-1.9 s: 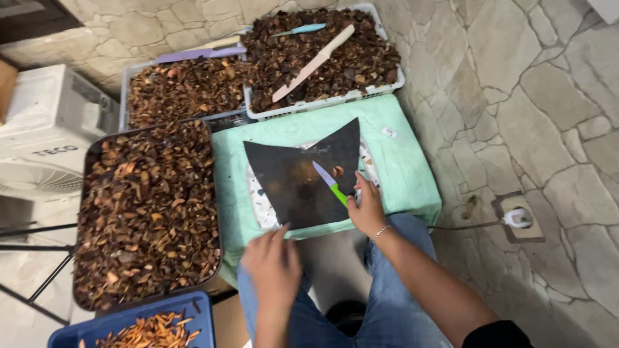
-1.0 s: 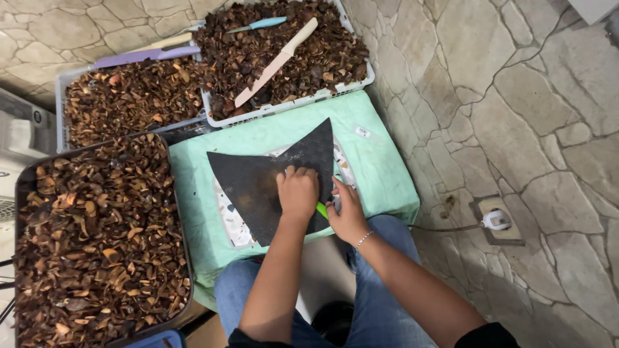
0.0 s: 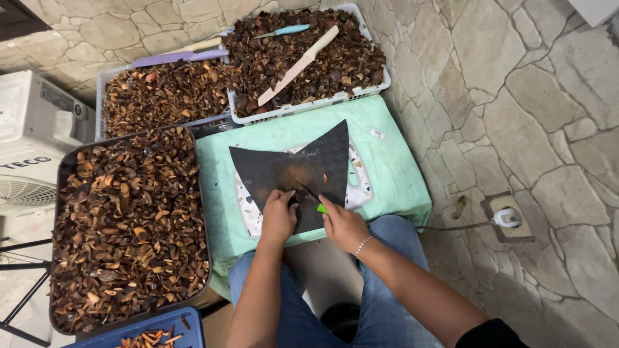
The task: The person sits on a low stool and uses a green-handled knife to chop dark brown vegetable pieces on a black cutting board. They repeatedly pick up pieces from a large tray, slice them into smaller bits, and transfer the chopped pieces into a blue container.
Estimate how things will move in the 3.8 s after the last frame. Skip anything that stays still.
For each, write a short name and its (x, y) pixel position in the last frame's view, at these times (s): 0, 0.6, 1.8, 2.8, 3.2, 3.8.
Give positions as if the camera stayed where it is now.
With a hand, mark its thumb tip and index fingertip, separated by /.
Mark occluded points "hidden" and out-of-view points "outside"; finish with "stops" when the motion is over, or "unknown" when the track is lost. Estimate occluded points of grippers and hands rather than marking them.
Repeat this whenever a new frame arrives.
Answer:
green-handled knife: (316, 201) (314, 200) (310, 198) (309, 198) (307, 197) (305, 195)
right hand: (325, 217)/(319, 197) (326, 216)/(315, 199) (320, 216)/(309, 199) stops

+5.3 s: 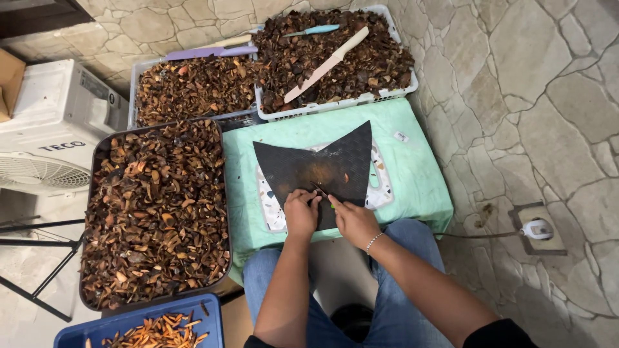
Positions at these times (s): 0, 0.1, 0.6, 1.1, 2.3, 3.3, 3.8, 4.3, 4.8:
green-handled knife: (328, 196) (327, 195) (326, 197) (338, 191) (344, 185) stops
dark brown vegetable piece: (318, 193) (318, 193) (318, 193) (320, 190) (318, 186) (305, 206) outside hidden hidden
left hand: (319, 198)/(316, 192) (319, 198)/(316, 191) (317, 198)/(316, 193) (313, 197)/(316, 197) (321, 197)/(324, 191) (303, 210)/(303, 208) outside outside outside
right hand: (337, 213)/(326, 197) (337, 213)/(326, 197) (337, 216)/(324, 197) (348, 206)/(337, 189) (345, 207)/(344, 184) (349, 206)/(352, 184) (352, 205)/(360, 182) stops

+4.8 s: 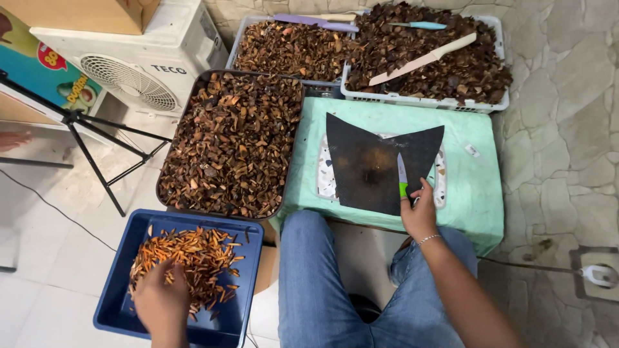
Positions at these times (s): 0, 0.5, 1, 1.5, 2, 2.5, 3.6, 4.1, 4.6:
green-handled knife: (402, 180) (403, 180) (403, 180) (410, 184) (409, 176) (412, 176) (388, 186) (428, 176) (432, 173)
dark brown vegetable piece: hidden (177, 202) (188, 179) (353, 176) (352, 167) (362, 169) (358, 174) stops
left hand: (176, 266)/(170, 260) (188, 205)/(179, 204) (196, 182)/(187, 175) (358, 181)/(363, 171) (352, 172)/(355, 166) (374, 188)/(368, 171) (328, 201)/(330, 197) unknown
right hand: (404, 197)/(422, 179) (406, 200)/(424, 180) (403, 199)/(417, 181) (410, 199)/(413, 185) (410, 195)/(412, 177) (412, 194)/(418, 176) (395, 203)/(393, 188) (426, 188)/(428, 174) (435, 184)/(437, 174)

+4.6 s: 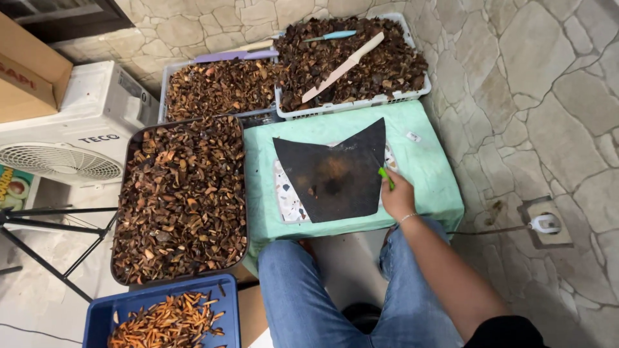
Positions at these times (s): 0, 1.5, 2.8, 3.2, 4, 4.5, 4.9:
green-handled knife: (381, 169) (358, 177) (350, 178) stops
dark brown vegetable piece: (312, 191) (321, 178) (342, 175) stops
left hand: (173, 339)/(177, 325) (324, 184)/(322, 176) (341, 180)/(339, 176) stops
right hand: (387, 179)/(387, 169) (362, 191)/(359, 174) (357, 201)/(352, 178) stops

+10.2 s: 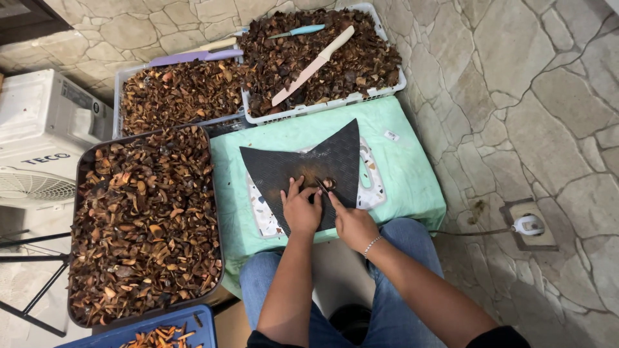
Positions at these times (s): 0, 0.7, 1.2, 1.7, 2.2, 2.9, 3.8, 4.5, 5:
green-handled knife: (328, 192) (328, 191) (323, 197) (322, 199) (331, 193) (340, 192) (348, 187) (338, 191) (334, 194)
dark brown vegetable piece: (321, 189) (320, 188) (314, 192) (316, 193) (317, 192) (308, 190) (327, 184) (315, 189) (316, 189)
left hand: (319, 193)/(319, 190) (318, 194)/(318, 190) (314, 199)/(310, 189) (314, 204)/(318, 190) (312, 203)/(314, 180) (309, 197)/(307, 196) (329, 192)/(324, 182) (319, 197)/(312, 187) (319, 195)/(317, 190)
right hand: (340, 217)/(329, 194) (340, 217)/(330, 193) (337, 218)/(325, 197) (338, 220)/(323, 200) (340, 216)/(331, 191) (343, 208)/(339, 185) (348, 201)/(349, 177) (344, 211)/(339, 190) (342, 214)/(335, 193)

